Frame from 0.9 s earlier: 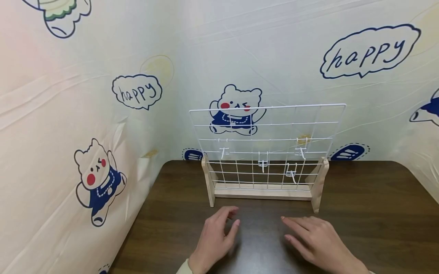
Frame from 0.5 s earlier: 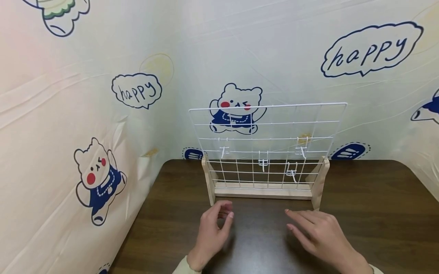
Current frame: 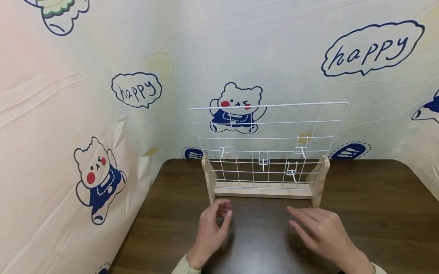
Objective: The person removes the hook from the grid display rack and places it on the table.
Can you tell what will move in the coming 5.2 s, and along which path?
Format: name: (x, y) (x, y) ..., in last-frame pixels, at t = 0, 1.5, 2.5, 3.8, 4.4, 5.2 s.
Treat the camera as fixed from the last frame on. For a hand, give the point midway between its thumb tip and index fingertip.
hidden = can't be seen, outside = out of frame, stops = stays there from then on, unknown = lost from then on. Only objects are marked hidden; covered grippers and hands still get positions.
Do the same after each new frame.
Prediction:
left hand: (225, 208) (215, 201) (203, 193) (194, 182) (193, 178) (195, 172)
right hand: (284, 216) (295, 193) (301, 184) (307, 176) (309, 172) (309, 168)

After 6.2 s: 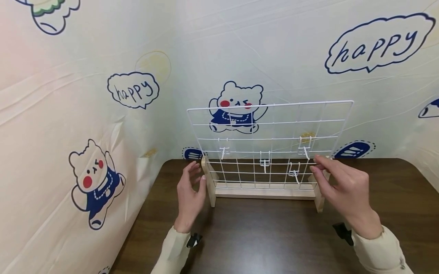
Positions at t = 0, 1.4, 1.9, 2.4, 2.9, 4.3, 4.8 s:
left hand: (195, 169) (197, 162) stops
right hand: (309, 164) (305, 161) (301, 159) stops

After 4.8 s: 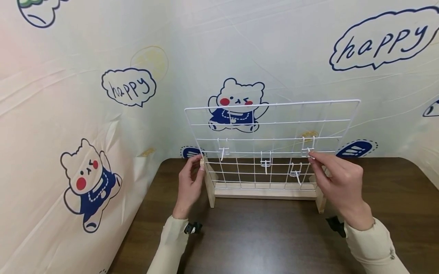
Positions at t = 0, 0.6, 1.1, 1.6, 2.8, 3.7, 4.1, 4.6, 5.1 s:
white wire hook: (309, 146) (309, 146) (310, 145) (311, 144) (307, 150) (303, 157) (301, 159) (299, 163) (295, 167)
right hand: (305, 157) (305, 157) (306, 157) (308, 157) (305, 163) (298, 169) (298, 171) (296, 174) (293, 179)

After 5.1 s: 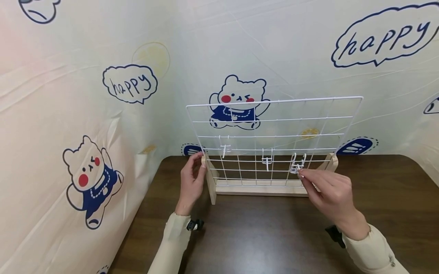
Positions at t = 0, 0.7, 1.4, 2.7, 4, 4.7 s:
white wire hook: (297, 164) (294, 169) (291, 174) (289, 186) (291, 191) (296, 194)
right hand: (295, 176) (290, 182) (287, 186) (286, 196) (289, 201) (293, 203)

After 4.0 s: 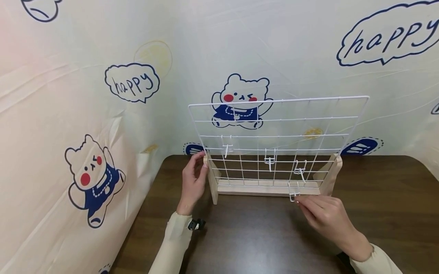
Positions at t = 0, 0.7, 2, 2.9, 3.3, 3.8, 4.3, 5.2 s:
white wire hook: (294, 192) (299, 195) (304, 199) (306, 202) (307, 204) (308, 207) (309, 209) (309, 211)
right hand: (292, 202) (296, 204) (300, 208) (301, 209) (303, 209) (303, 211) (304, 213) (305, 216)

